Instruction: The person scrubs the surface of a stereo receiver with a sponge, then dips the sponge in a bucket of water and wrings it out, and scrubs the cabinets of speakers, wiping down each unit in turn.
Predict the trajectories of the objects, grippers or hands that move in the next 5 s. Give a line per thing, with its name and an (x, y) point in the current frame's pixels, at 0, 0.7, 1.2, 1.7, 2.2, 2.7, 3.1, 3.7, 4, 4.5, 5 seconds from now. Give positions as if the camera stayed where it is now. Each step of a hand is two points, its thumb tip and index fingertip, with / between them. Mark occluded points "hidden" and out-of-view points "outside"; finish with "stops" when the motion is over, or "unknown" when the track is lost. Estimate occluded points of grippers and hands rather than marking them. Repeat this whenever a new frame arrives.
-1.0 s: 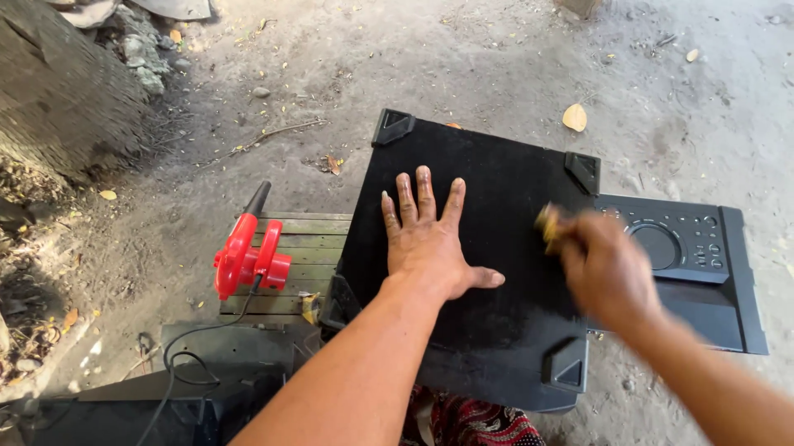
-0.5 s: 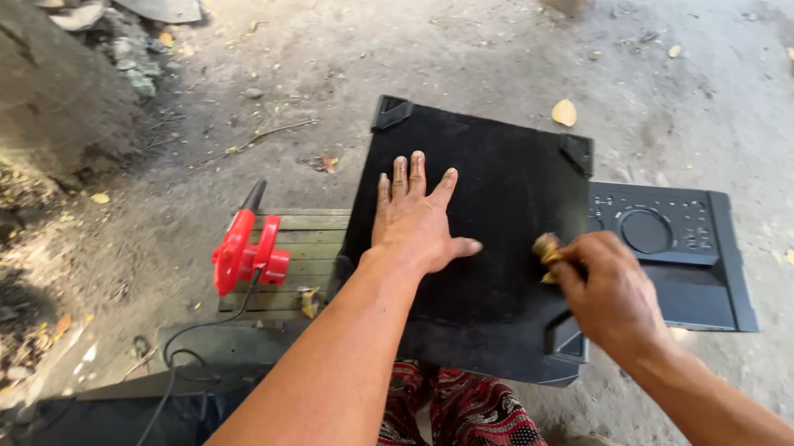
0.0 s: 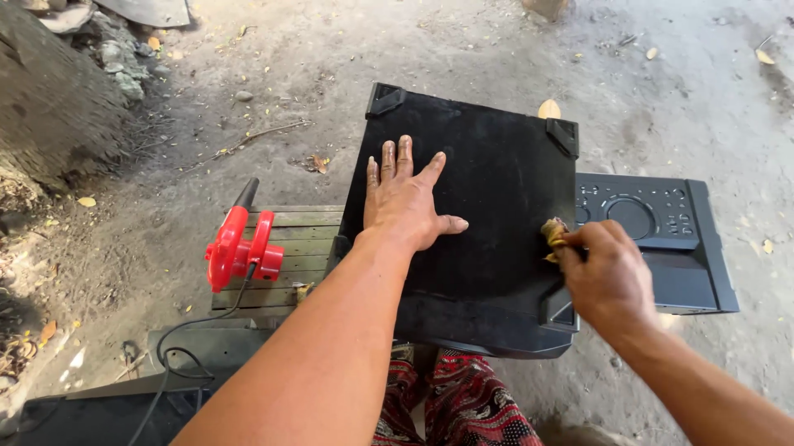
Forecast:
worn yellow sponge: (555, 237) (469, 296) (383, 288) (363, 304) (331, 298) (323, 296) (335, 245) (334, 257) (393, 275) (346, 228) (356, 234)
left hand: (462, 229)/(440, 150) (456, 222)/(429, 161) (365, 232)/(339, 221) (348, 228)/(348, 218) (296, 231)/(331, 218) (274, 244)/(323, 225) (304, 234)/(354, 220) (293, 234)/(352, 215) (311, 229)/(351, 225) (311, 229)/(348, 213) (321, 229)/(347, 218)
right hand: (545, 245)/(553, 242) (483, 319)/(495, 311) (409, 298)/(403, 285) (381, 309)/(370, 297) (350, 301)/(335, 290) (340, 293)/(322, 283) (348, 239)/(341, 228) (347, 257)/(345, 251) (409, 258)/(399, 248) (347, 227)/(345, 214) (365, 234)/(363, 222)

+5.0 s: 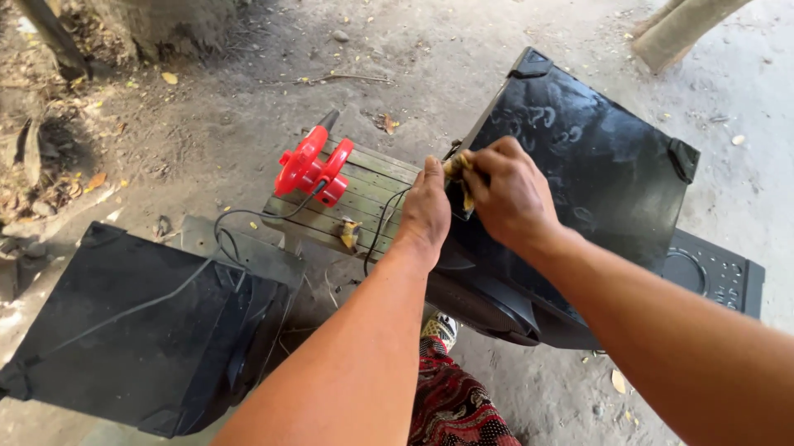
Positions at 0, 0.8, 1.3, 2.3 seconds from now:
worn yellow sponge: (459, 173) (570, 294) (557, 297) (623, 270)
left hand: (427, 158)/(443, 162) (449, 170)/(449, 169) (445, 171)/(444, 175) (557, 281)/(565, 225)
right hand: (470, 175)/(469, 165) (583, 289)/(580, 272) (562, 306)/(564, 287) (632, 275)/(634, 268)

